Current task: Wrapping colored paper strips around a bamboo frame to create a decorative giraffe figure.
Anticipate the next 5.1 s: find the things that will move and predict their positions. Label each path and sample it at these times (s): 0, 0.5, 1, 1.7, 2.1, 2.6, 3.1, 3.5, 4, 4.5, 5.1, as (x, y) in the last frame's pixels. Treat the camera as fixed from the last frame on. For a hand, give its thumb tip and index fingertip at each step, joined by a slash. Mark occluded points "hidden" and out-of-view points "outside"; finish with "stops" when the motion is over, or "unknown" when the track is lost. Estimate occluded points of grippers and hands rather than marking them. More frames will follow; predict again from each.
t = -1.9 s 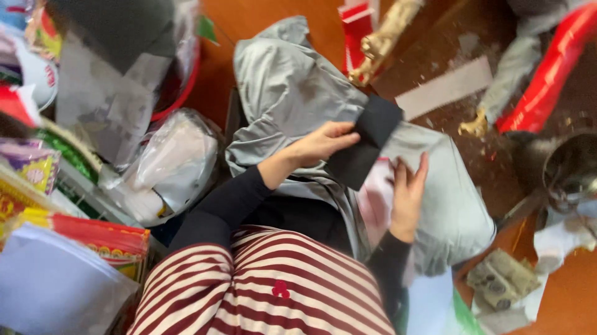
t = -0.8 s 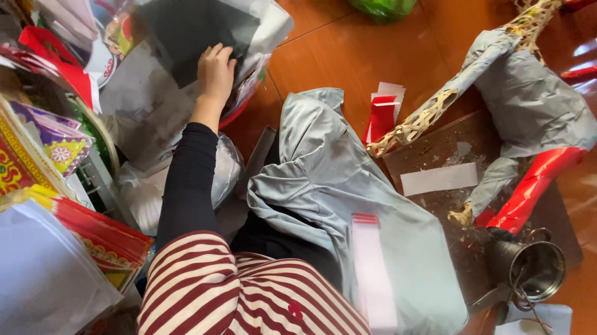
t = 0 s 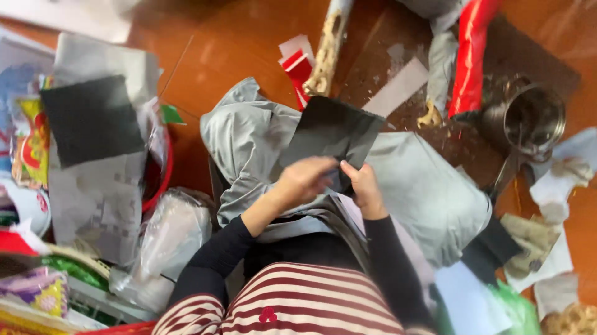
black paper square: (331, 135) (345, 156) (349, 149) (379, 145) (352, 149) (419, 132) (420, 139) (368, 137) (327, 118) (316, 97) (315, 65)
black paper square: hidden hidden hidden hidden hidden (192, 44) (189, 68) (180, 48) stops
left hand: (327, 185)/(330, 168) (325, 152)/(330, 145) (326, 142)/(332, 138) (340, 143)/(337, 125) (347, 155)/(348, 150) (203, 64)/(194, 50) (188, 84)/(161, 81) (339, 130)/(340, 120) (297, 112)/(305, 104) (294, 88)/(310, 87) (322, 77)/(316, 67)
right hand: (342, 163)/(337, 164) (404, 192)/(414, 156) (476, 317)/(449, 300) (376, 157)/(378, 161) (351, 171)/(360, 165) (412, 152)/(419, 146) (414, 154)/(423, 147) (340, 155)/(340, 139) (359, 132)/(357, 131) (367, 115)/(381, 87) (337, 59)/(341, 67)

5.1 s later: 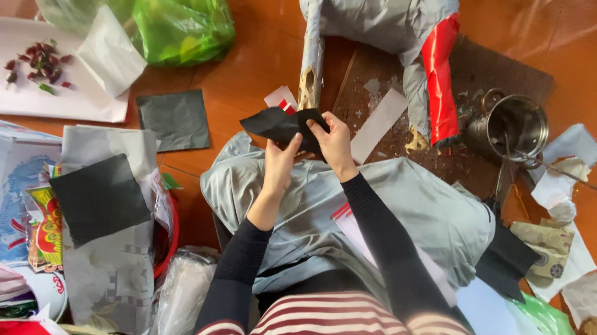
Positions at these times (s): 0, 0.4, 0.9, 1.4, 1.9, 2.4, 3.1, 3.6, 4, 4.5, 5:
black paper square: (289, 128) (300, 138) (310, 144) (309, 146) (306, 138) (306, 138) (310, 148) (321, 149) (321, 148) (327, 146) (312, 146)
red paper strip with white back: hidden hidden hidden hidden hidden hidden (375, 254) (436, 236) (524, 156) (484, 176) (422, 152)
paper-covered bamboo giraffe frame: (373, 19) (373, 19) (373, 19) (373, 19) (373, 19) (373, 19) (368, 40) (396, 23) (403, 17) (410, 21) (373, 45)
left hand: (299, 135)/(292, 126) (302, 125)/(281, 113) (311, 123)/(284, 103) (315, 130)/(303, 112) (317, 127)/(313, 123) (320, 133)/(317, 128) (312, 130)/(314, 129) (315, 127)/(318, 122) (311, 126)/(317, 124) (318, 130)/(325, 129) (299, 118)/(319, 133)
right hand: (309, 120)/(313, 125) (306, 123)/(312, 126) (308, 123)/(310, 128) (323, 167)/(317, 160) (317, 138)/(317, 134) (323, 143)/(319, 134) (376, 253)/(383, 227) (447, 233)/(444, 222) (537, 140)/(543, 141) (504, 136)/(497, 130) (417, 152)/(417, 130)

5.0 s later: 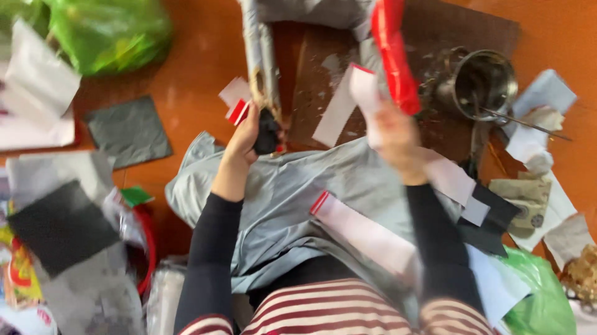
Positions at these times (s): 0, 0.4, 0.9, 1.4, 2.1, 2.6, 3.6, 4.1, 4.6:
black paper square: (267, 132) (249, 147) stops
red paper strip with white back: (382, 121) (283, 127) (270, 120) (275, 119) (276, 118) (269, 122) (258, 128) (287, 93) (288, 99)
paper-covered bamboo giraffe frame: (312, 9) (303, 21) (303, 21) (303, 21) (300, 19) (301, 22) (312, 32) (304, 27) (311, 22)
left hand: (253, 102)/(278, 115) (211, 117)/(234, 111) (239, 122)/(243, 121) (242, 123)/(235, 118) (269, 130)/(245, 109) (254, 123)/(251, 110) (237, 136)/(241, 136) (295, 105)/(292, 76) (269, 119)/(248, 103)
right hand: (377, 121)/(376, 98) (263, 141)/(246, 126) (289, 139)/(277, 159) (286, 125)/(285, 120) (288, 133)/(283, 141) (252, 107)/(246, 113) (255, 110)/(251, 108) (266, 124)/(272, 123) (279, 118)/(276, 129)

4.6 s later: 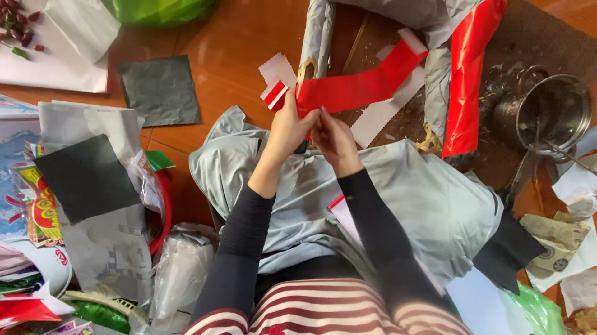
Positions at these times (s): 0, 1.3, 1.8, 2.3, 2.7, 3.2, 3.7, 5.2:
red paper strip with white back: (343, 91) (328, 77) (325, 93) (295, 104) (287, 85) (326, 72) (326, 69) (307, 119)
paper-covered bamboo giraffe frame: (401, 11) outside outside outside (404, 1) (406, 2) outside (411, 7)
left hand: (318, 110)/(298, 86) (313, 98)/(299, 70) (316, 108)/(299, 83) (315, 118)/(289, 79) (286, 49)/(250, 12) (315, 74)/(297, 50) (319, 85)/(305, 66) (324, 76)/(311, 46)
right hand: (327, 109)/(322, 120) (326, 96)/(323, 100) (374, 111)/(360, 122) (297, 72)/(292, 82) (302, 72)/(302, 66) (333, 77)/(324, 77) (330, 81)/(326, 86) (322, 43)/(311, 48)

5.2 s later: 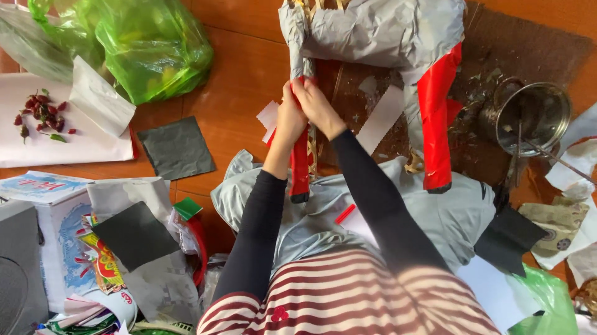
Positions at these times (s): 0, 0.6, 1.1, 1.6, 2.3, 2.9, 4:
red paper strip with white back: (299, 149) (305, 123) (306, 130) (318, 59) (316, 60) (294, 135) (295, 143)
paper-covered bamboo giraffe frame: (371, 33) (379, 26) (393, 19) (382, 23) (378, 30) (359, 52) (359, 48)
thin glue stick: (518, 149) (518, 149) (518, 149) (502, 141) (484, 129) (357, 114) hidden
left hand: (308, 107)/(291, 83) (307, 84)/(265, 48) (310, 88)/(310, 49) (316, 74)/(309, 51) (314, 69)/(314, 49) (279, 75)/(282, 59) (285, 70)/(285, 52)
right hand: (297, 82)/(290, 87) (297, 58)/(300, 46) (510, 151)/(520, 143) (500, 169)/(511, 170) (476, 171)/(474, 164) (356, 146)/(353, 128) (444, 146)/(444, 136)

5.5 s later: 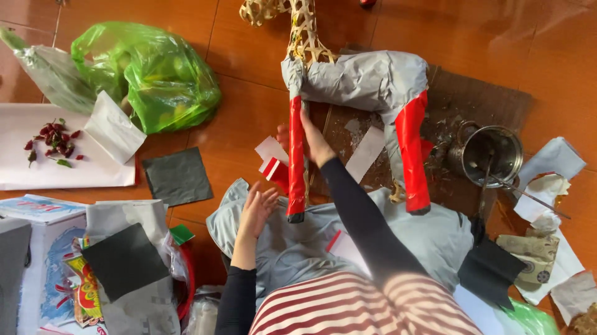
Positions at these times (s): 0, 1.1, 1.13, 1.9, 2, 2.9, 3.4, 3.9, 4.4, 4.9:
folded black paper: (491, 273) (491, 273) (491, 273) (491, 273) (491, 273) (491, 273) (491, 273) (491, 273) (512, 300) (504, 285)
red paper strip with white back: (297, 154) (303, 141) stops
paper-covered bamboo giraffe frame: (356, 79) (214, 93) (217, 90) (271, 95) (270, 94) (248, 107) (248, 114) stops
left hand: (260, 191)/(261, 180) (299, 198)/(292, 172) (301, 193)/(295, 169) (328, 190)/(323, 175) (327, 191)/(323, 175) (199, 197)/(193, 187) (234, 209)/(241, 204) (331, 266)/(325, 273) (331, 251)/(333, 249) (334, 249)/(337, 246)
right hand: (302, 115)/(286, 122) (359, 204)/(353, 198) (364, 204)/(357, 198) (351, 202)/(345, 198) (348, 202)/(341, 199) (321, 202)/(320, 177) (345, 196)/(347, 179) outside (498, 282)/(498, 286) (485, 301)/(485, 301)

